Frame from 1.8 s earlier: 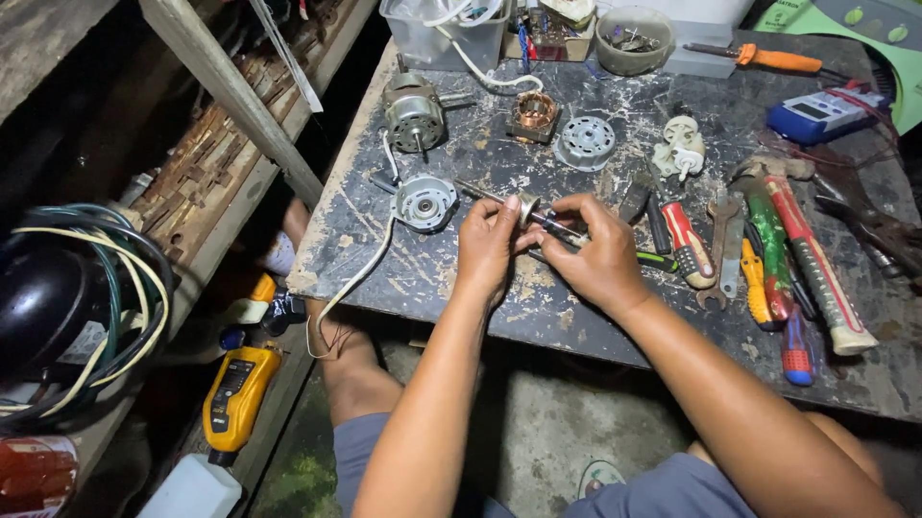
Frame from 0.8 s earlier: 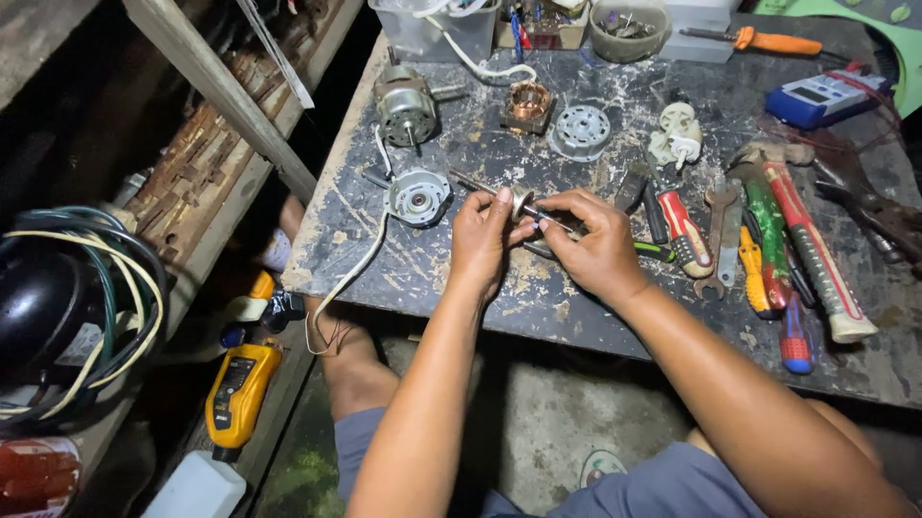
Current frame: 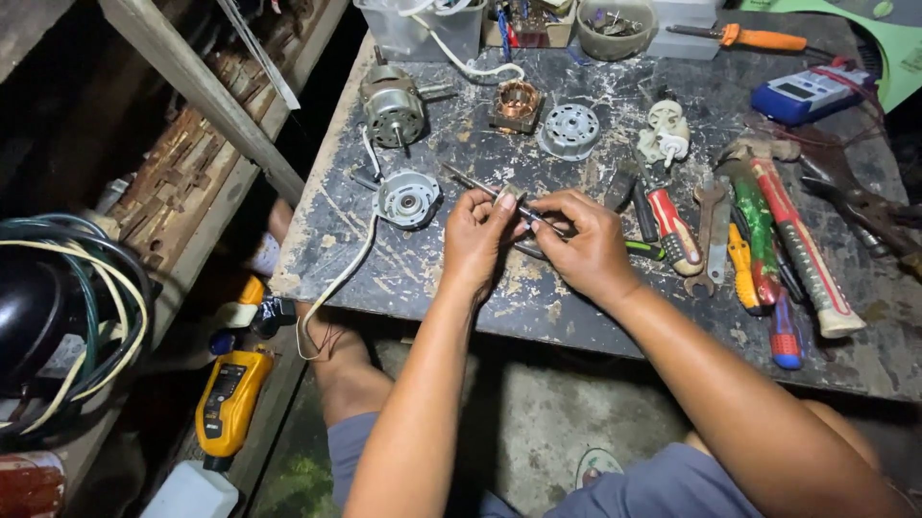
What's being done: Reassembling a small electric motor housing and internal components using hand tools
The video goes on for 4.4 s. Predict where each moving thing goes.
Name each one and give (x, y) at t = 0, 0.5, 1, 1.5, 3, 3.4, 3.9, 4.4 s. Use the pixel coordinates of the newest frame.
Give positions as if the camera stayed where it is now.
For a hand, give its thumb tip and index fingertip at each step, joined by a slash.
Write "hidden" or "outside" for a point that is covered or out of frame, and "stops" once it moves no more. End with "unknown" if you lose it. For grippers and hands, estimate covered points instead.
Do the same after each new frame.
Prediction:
left hand: (510, 198)/(499, 195) (507, 196)/(498, 200) (502, 190)/(496, 195) (498, 191)/(495, 194) (493, 198)/(487, 200) stops

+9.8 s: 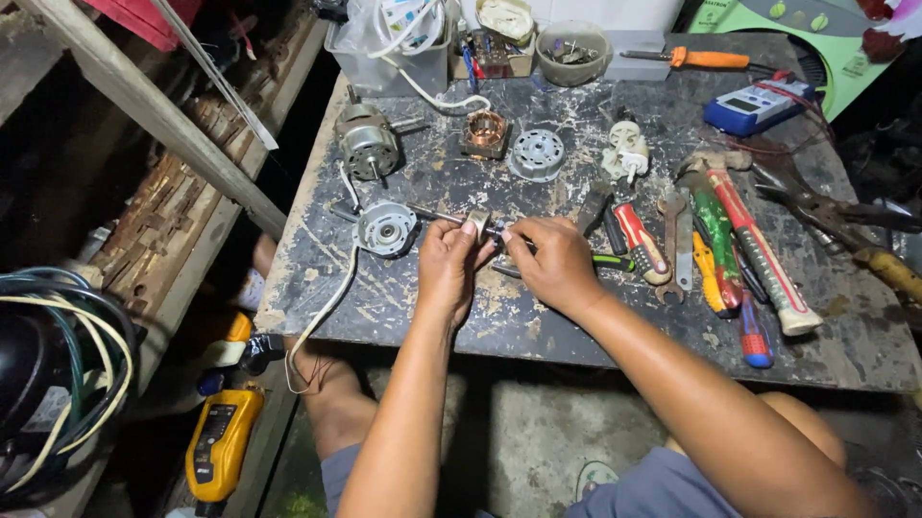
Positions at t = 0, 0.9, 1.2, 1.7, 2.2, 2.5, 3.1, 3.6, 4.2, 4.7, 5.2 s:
right hand: (512, 237)/(509, 242) (509, 243)/(508, 238) (500, 247)/(509, 225) (507, 245)/(511, 227) (509, 245)/(513, 225) (512, 244)/(507, 219) (514, 246)/(518, 225) (510, 252)/(514, 220) (519, 240)/(516, 230) stops

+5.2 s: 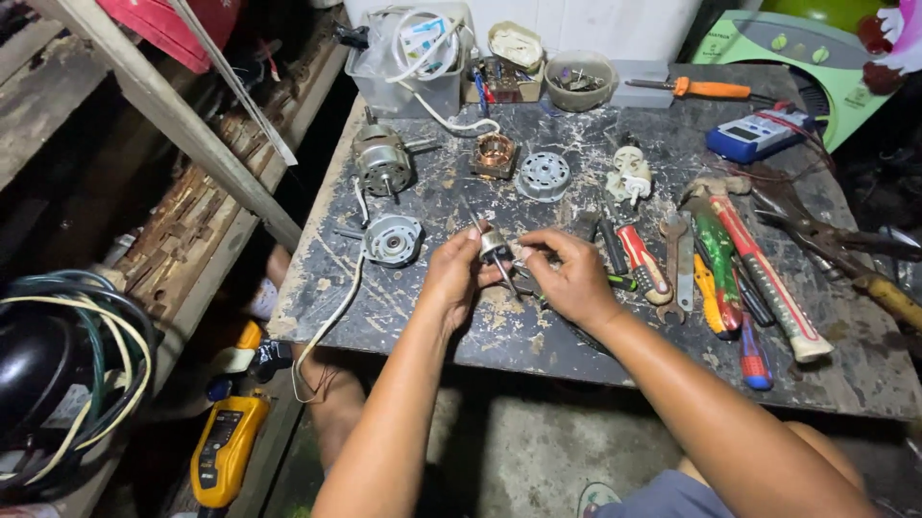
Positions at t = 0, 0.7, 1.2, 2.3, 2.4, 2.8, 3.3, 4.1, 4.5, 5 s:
round perforated motor end cap: (543, 176) (543, 176) (543, 176) (543, 176) (543, 176) (543, 176) (531, 217) (535, 179) (546, 183) (546, 183)
left hand: (473, 231)/(484, 228) (500, 277)/(498, 222) (496, 278)/(490, 232) (500, 278)/(489, 237) (500, 278)/(489, 238) (498, 278)/(488, 240) (498, 268)/(484, 236) (498, 270)/(482, 235) (507, 269)/(483, 223) (503, 256)/(486, 240)
right hand: (530, 254)/(520, 246) (513, 268)/(506, 242) (521, 261)/(513, 243) (541, 257)/(532, 242) (542, 258)/(531, 244) (539, 190)/(545, 149) (520, 243)/(514, 188) (518, 212)/(530, 151) (538, 185)/(532, 151) (631, 226)/(638, 217)

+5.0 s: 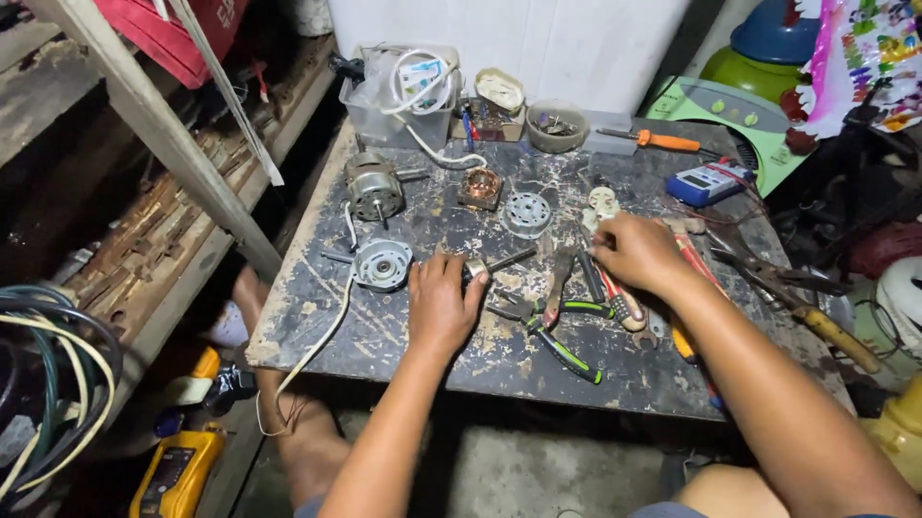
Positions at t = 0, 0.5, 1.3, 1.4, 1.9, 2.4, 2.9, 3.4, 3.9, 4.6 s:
small worn paintbrush: (558, 285) (558, 285) (550, 265) (567, 225) (576, 191) (554, 214) (533, 227) (543, 228) (561, 219) (545, 232)
right hand: (597, 254)/(602, 247) (577, 283)/(594, 267) (578, 272)/(569, 254) (598, 229)/(592, 214) (574, 215)/(575, 191) (577, 220)/(575, 201) (568, 245)/(560, 229) (566, 253)/(559, 230) (579, 218)/(584, 188) (582, 227)/(590, 217)

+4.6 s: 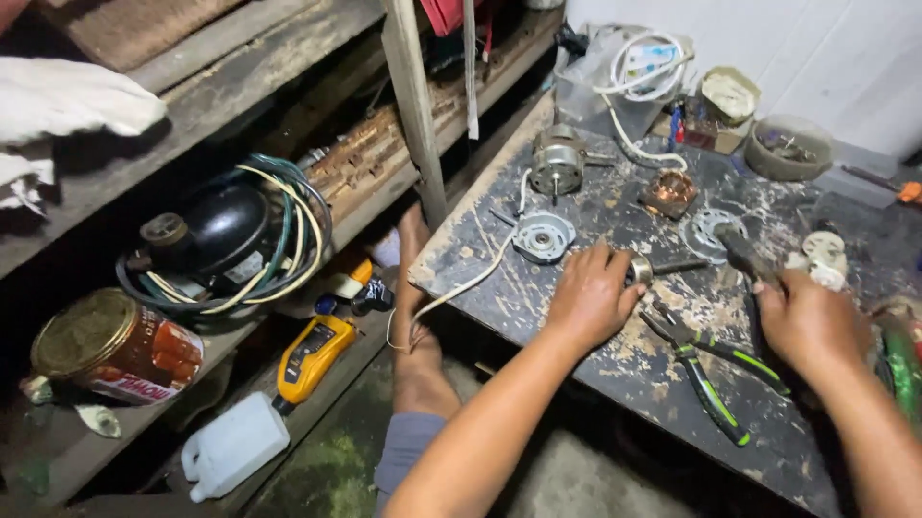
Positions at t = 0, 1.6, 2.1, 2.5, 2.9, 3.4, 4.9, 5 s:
metal motor rotor with shaft: (640, 270) (646, 271) (645, 274) (642, 277) (647, 282) hidden (651, 289) (651, 289)
small worn paintbrush: (751, 262) hidden (771, 243) (652, 49) (745, 159) (622, 252) (792, 247) (755, 243)
left hand: (643, 283)/(626, 260) (637, 289)/(641, 249) (634, 289)/(634, 250) (633, 298)/(633, 267) (640, 302)/(641, 260) (630, 289)/(631, 265) (579, 320)/(566, 267) (611, 329)/(601, 274)

